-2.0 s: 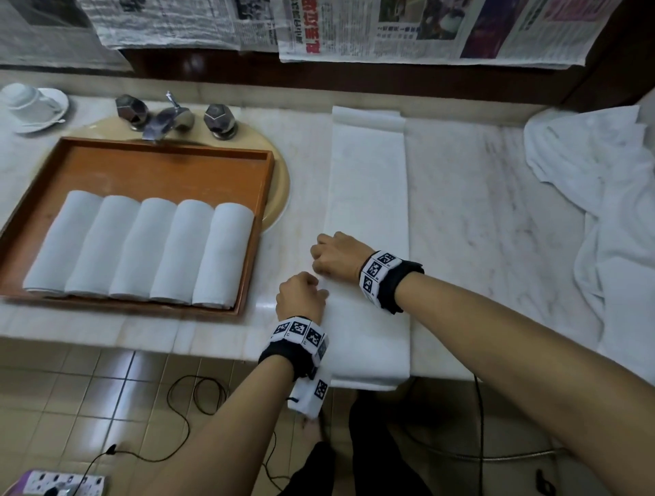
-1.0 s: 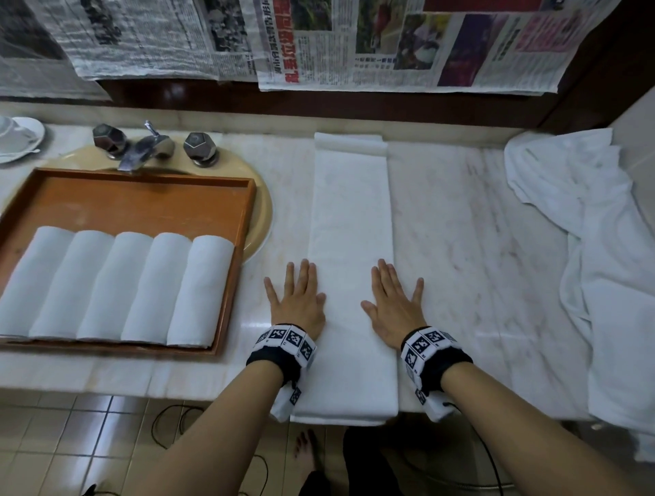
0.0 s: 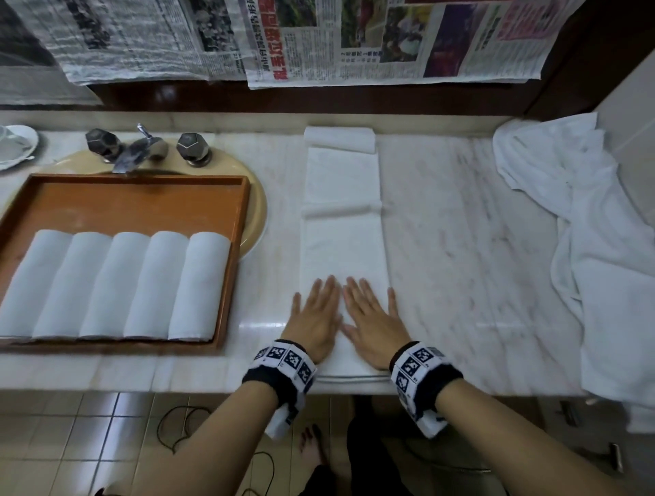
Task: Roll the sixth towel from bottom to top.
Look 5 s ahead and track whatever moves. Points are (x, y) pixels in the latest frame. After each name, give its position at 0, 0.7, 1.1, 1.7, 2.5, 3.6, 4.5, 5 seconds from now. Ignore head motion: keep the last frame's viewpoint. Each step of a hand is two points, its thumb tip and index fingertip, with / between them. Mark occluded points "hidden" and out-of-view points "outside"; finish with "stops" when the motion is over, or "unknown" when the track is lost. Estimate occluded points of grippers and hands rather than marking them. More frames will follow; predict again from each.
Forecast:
white hand towel (sixth): (344, 248) (342, 254) (344, 260) (348, 255) (344, 260) (345, 266) (346, 262) (345, 258)
left hand: (335, 313)/(333, 281) (335, 340)/(326, 304) (328, 319)/(319, 299) (351, 262)/(335, 238) (300, 335)/(289, 301) (307, 370)/(305, 368) (321, 370)/(313, 365) (316, 355)/(313, 348)
right hand: (346, 320)/(353, 283) (363, 339)/(377, 303) (368, 333)/(381, 301) (367, 308)/(377, 275) (384, 331)/(398, 298) (388, 371)/(388, 371) (373, 371)/(376, 365) (383, 354)/(382, 349)

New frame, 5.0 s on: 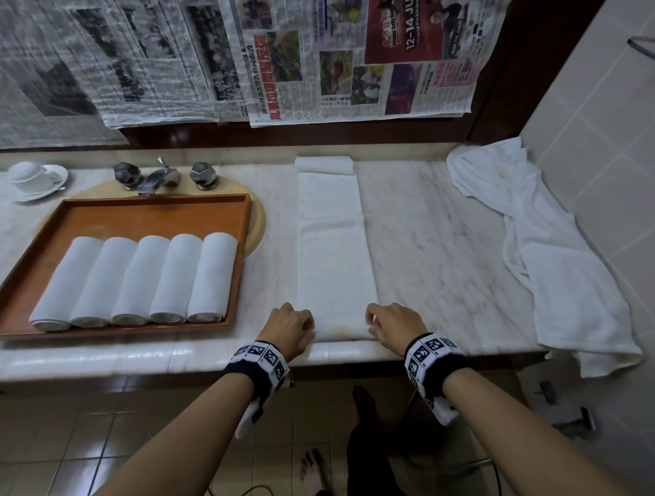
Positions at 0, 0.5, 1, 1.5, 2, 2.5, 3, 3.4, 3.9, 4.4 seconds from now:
left hand: (313, 327)/(311, 324) (314, 328)/(313, 329) (318, 325)/(313, 322) (313, 314)/(316, 314) (317, 319)/(318, 313) (321, 310)/(322, 306) (325, 321)/(322, 315) (327, 310)/(329, 303) (329, 305)/(331, 308) (327, 310)/(329, 308)
right hand: (370, 323)/(369, 320) (367, 341)/(369, 338) (369, 321)/(362, 319) (372, 318)/(368, 317) (366, 323)/(359, 315) (366, 315)/(370, 314) (365, 340)/(357, 323) (360, 310)/(355, 309) (362, 336)/(352, 320) (362, 315)/(346, 306)

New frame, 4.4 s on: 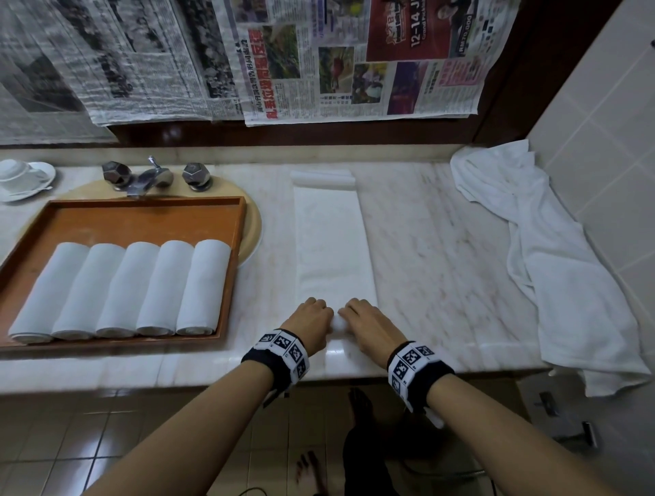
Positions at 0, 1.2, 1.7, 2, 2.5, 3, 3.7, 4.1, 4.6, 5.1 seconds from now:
white hand towel (sixth): (334, 255) (332, 251) (331, 259) (330, 254) (332, 260) (329, 263) (329, 275) (330, 275) (328, 286) (331, 293)
left hand: (323, 322)/(326, 320) (320, 326)/(330, 315) (320, 335)/(329, 317) (322, 319)/(331, 307) (324, 312)/(335, 300) (323, 312)/(330, 306) (328, 328)/(333, 308) (321, 304)/(329, 293) (319, 307)/(329, 294) (316, 325)/(328, 305)
right hand: (359, 329)/(342, 318) (355, 330)/(344, 313) (356, 321)/(341, 307) (357, 319)/(340, 306) (357, 314)/(343, 298) (355, 317)/(344, 304) (348, 307)/(340, 302) (359, 315)/(343, 297) (357, 322)/(345, 302) (342, 309)/(341, 290)

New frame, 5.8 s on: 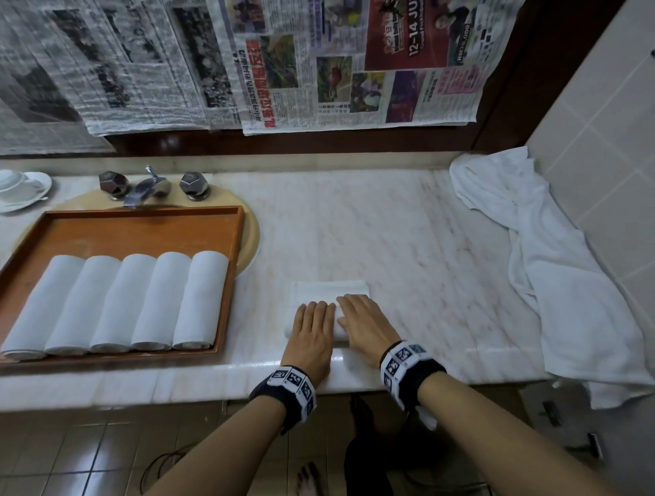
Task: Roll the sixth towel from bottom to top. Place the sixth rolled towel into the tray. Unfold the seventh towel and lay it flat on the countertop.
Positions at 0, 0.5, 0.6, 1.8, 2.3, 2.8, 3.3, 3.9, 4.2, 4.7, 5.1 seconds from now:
white hand towel (sixth): (332, 315) (339, 297) (337, 293) (227, 233) (176, 232) (190, 242) (190, 242) (176, 240) stops
white hand towel (seventh): (571, 289) (571, 289) (571, 289) (571, 289) (571, 289) (571, 289) (571, 289) (571, 289) (571, 289) (571, 289) (599, 297)
left hand: (319, 353)/(324, 312) (321, 314)/(327, 285) (324, 319)/(328, 281) (225, 246)/(222, 231) (170, 237)/(179, 230) (186, 243)/(201, 238) (184, 239)/(199, 239) (206, 211)/(217, 209) (372, 203)/(384, 205) (566, 318)/(576, 307) (614, 340)/(598, 325)
right hand: (341, 320)/(340, 303) (356, 325)/(348, 282) (353, 318)/(344, 274) (254, 254)/(265, 217) (225, 255)/(226, 245) (220, 257)/(227, 242) (217, 261)/(233, 246) (247, 239)/(252, 229) (394, 221)/(390, 212) (600, 356)/(621, 346) (643, 313)/(645, 318)

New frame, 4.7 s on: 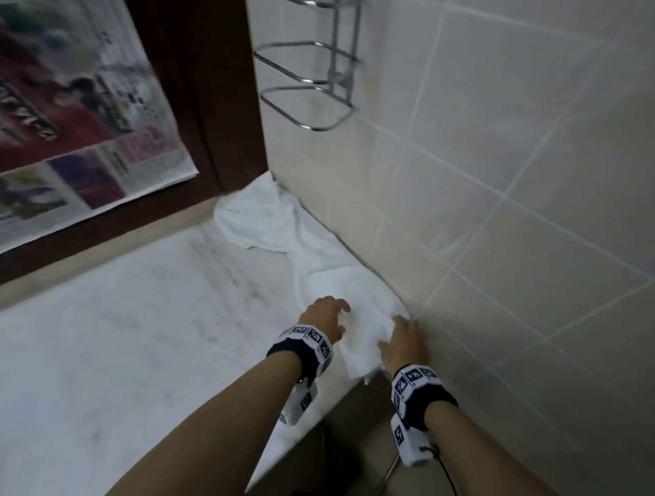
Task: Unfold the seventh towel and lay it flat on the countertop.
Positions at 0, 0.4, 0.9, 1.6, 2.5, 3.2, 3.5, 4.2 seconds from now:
white hand towel (seventh): (348, 291) (352, 296) (185, 191) outside hidden outside (99, 389) (149, 388)
left hand: (340, 327)/(347, 310) (371, 332)/(359, 324) outside unknown
right hand: (380, 340)/(390, 321) (378, 299)/(381, 302) (137, 80)/(130, 70) unknown

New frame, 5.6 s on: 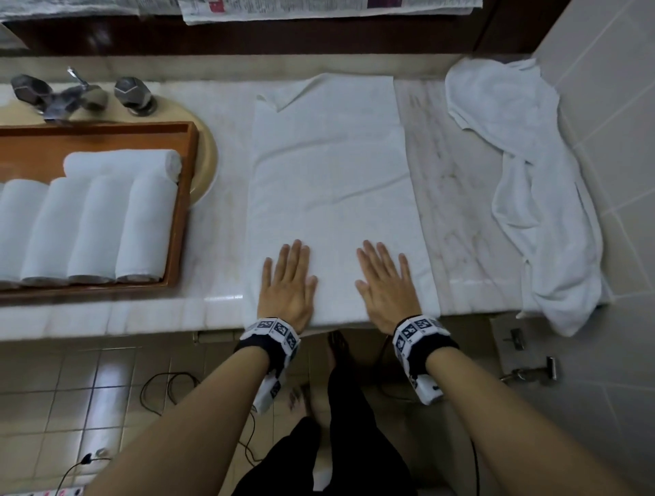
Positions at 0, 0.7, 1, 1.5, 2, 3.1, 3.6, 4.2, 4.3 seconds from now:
white hand towel (seventh): (335, 199) (335, 199) (335, 199) (335, 199) (335, 199) (330, 174) stops
left hand: (311, 277)/(303, 248) (278, 216)/(256, 202) (323, 205)/(315, 186) (319, 184)/(310, 165) (326, 154)/(320, 144) (308, 86)/(291, 85) (310, 98)/(311, 92) (278, 97)/(266, 83) (307, 110)/(299, 96)
right hand: (360, 282)/(362, 252) (388, 218)/(409, 199) (360, 209)/(365, 185) (359, 195)/(357, 169) (346, 166)/(349, 144) (350, 127)/(355, 106) (334, 105)/(336, 91) (355, 96)/(368, 80) (329, 121)/(332, 104)

